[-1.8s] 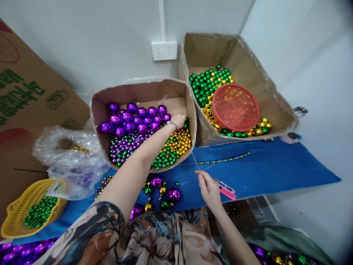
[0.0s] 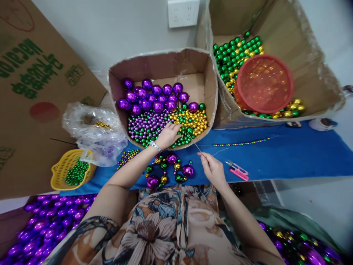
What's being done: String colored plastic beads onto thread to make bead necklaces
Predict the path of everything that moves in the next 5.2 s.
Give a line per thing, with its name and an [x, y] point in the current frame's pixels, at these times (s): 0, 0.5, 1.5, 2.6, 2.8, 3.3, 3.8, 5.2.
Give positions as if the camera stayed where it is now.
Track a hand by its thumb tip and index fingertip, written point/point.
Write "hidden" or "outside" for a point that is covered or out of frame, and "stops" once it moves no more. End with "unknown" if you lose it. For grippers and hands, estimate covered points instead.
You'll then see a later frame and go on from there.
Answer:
long beading needle: [197, 146] [188, 148] [189, 151] [177, 145] [179, 146] [180, 147] [193, 137] [187, 143]
medium gold bead: hidden [175, 133] [176, 138] [188, 154] [188, 153] [188, 154] [202, 149] [199, 151]
small light purple bead: hidden hidden hidden [162, 131] [168, 135] [171, 140] [197, 142] [192, 145]
left hand: [182, 135]/[182, 127] [173, 128]/[177, 127] [178, 138]/[178, 131] [161, 131]/[163, 128] [168, 134]/[170, 132] [170, 137]/[169, 137] [189, 134]/[189, 126] [179, 138]/[180, 131]
right hand: [202, 158]/[197, 154] [197, 160]/[193, 156] [197, 161]/[193, 157] [193, 161]/[190, 160] [194, 161]/[190, 159] [193, 161]/[190, 160] [205, 158]/[201, 155] [205, 159]/[202, 155]

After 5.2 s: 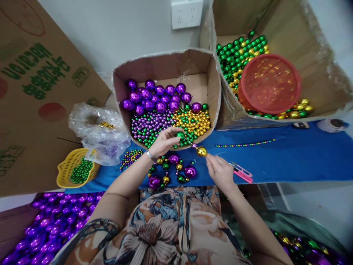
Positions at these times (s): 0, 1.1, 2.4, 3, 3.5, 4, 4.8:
long beading needle: [190, 143] [195, 150] [195, 134] [193, 135] [211, 145] [210, 145] [202, 138]
medium gold bead: [202, 152] [199, 156] [209, 155] [207, 154] [205, 160] stops
small light purple bead: [195, 146] [195, 150] [204, 147] [201, 147] hidden hidden hidden
medium green bead: [180, 135] [192, 143] [202, 140] [198, 142] [205, 155] [215, 161] [215, 161]
left hand: [181, 138]/[183, 131] [189, 139]/[193, 136] [190, 126]/[191, 125] [191, 133]/[189, 129] [206, 146]/[204, 146] [199, 129]/[200, 129] [183, 122]/[183, 111]
right hand: [208, 159]/[205, 156] [202, 160]/[202, 152] [212, 160]/[212, 151] [211, 159]/[211, 151] [214, 159]/[211, 150] [225, 149]/[218, 145] [211, 151]/[206, 147]

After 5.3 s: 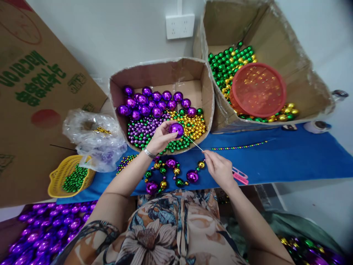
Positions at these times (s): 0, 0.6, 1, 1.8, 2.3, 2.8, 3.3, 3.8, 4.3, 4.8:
long beading needle: [195, 144] [196, 152] [195, 139] [199, 141] [190, 141] [190, 143] [203, 147] [207, 146] [208, 145] [211, 144]
large purple bead: [176, 130] [187, 143] [204, 147] [208, 148] [201, 151] [198, 151] [203, 157] [204, 168] stops
left hand: [178, 135]/[176, 123] [190, 152]/[187, 135] [186, 135]/[190, 132] [188, 148]/[188, 149] [182, 133]/[184, 132] [188, 140]/[187, 136] [200, 147]/[202, 147] [219, 138]/[218, 138] [234, 118]/[238, 119] [253, 98]/[256, 93]
right hand: [206, 156]/[202, 152] [201, 158]/[197, 154] [207, 157]/[204, 158] [212, 158]/[209, 158] [208, 161]/[204, 159] [206, 160]/[203, 157] [209, 155]/[206, 147] [209, 153]/[205, 150] [215, 154]/[209, 150] [216, 155]/[212, 150]

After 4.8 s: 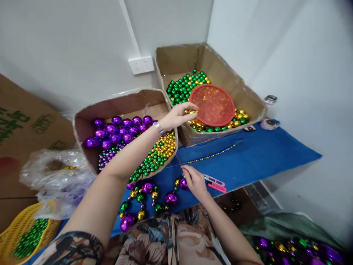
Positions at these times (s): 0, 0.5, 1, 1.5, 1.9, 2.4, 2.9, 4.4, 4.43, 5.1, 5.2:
long beading needle: [179, 160] [166, 163] [166, 167] [166, 169] [165, 164] [166, 163] [166, 161] [159, 166] [160, 165] hidden hidden
large-bead necklace strand: [149, 199] [149, 199] [149, 199] [149, 199] [149, 199] [149, 199] [149, 199] [149, 199] [149, 199] [167, 200] [168, 199]
medium gold bead: [192, 113] [149, 149] [148, 155] [153, 162] [171, 169] [172, 167] [173, 165] [170, 172] [170, 172] [190, 165] [191, 164]
small light purple bead: hidden hidden hidden hidden hidden hidden hidden [145, 162] [145, 161] [183, 163] [185, 161]
left hand: [196, 117]/[198, 112] [145, 144]/[150, 146] [145, 153]/[148, 151] [151, 163]/[152, 158] [143, 155]/[146, 152] [140, 147]/[143, 145] [134, 155]/[139, 155] [144, 162]/[147, 157] [145, 162]/[147, 157] [183, 161]/[184, 159] [186, 161]/[187, 159]
right hand: [185, 171]/[180, 166] [176, 175]/[172, 171] [174, 176]/[171, 172] [173, 177]/[169, 173] [176, 176]/[173, 172] [177, 175]/[175, 171] [178, 172]/[175, 170] [176, 180]/[174, 176] [176, 180]/[174, 176] [191, 168]/[191, 167] [193, 168]/[192, 166]

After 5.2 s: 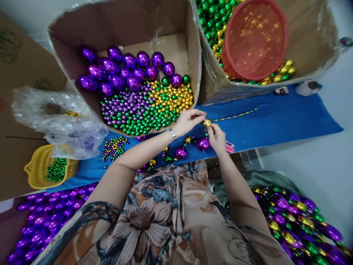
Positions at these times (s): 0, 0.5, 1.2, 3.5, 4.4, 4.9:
small-bead strand: [234, 116] [234, 116] [234, 116] [226, 119] [229, 117] [219, 131]
large purple bead: [203, 144] [203, 144] [203, 144] [191, 129] [194, 135] [191, 135]
medium gold bead: [207, 123] [213, 121] [204, 127] [188, 121] [182, 132] [177, 133]
left hand: [206, 118]/[206, 116] [210, 116]/[211, 115] [213, 120]/[212, 121] [202, 98]/[197, 101] [183, 101]/[180, 104] [190, 109]/[185, 113]
right hand: [208, 127]/[206, 126] [216, 126]/[212, 124] [210, 127]/[207, 123] [240, 113]/[240, 111] [257, 104]/[258, 104] [203, 110]/[195, 96]

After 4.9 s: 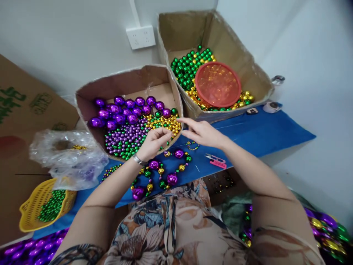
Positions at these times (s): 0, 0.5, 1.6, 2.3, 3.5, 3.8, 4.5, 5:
large-bead necklace strand: [162, 172] [156, 175] [153, 179] [154, 181] [147, 187] [141, 190] [137, 193] [143, 178]
small-bead strand: [192, 146] [184, 146] [176, 149] [172, 149] [171, 149] [175, 133] hidden hidden
large purple bead: [179, 154] [173, 156] [168, 156] [169, 159] [162, 167] [166, 177] [151, 173] [153, 162]
left hand: [174, 134]/[172, 137] [168, 134]/[167, 137] [184, 135]/[181, 138] [185, 138]/[180, 143] [193, 129]/[186, 134] [202, 91]/[191, 107] [191, 139]/[183, 144] [168, 133]/[164, 140]
right hand: [184, 133]/[178, 124] [187, 130]/[179, 121] [188, 108]/[180, 115] unknown

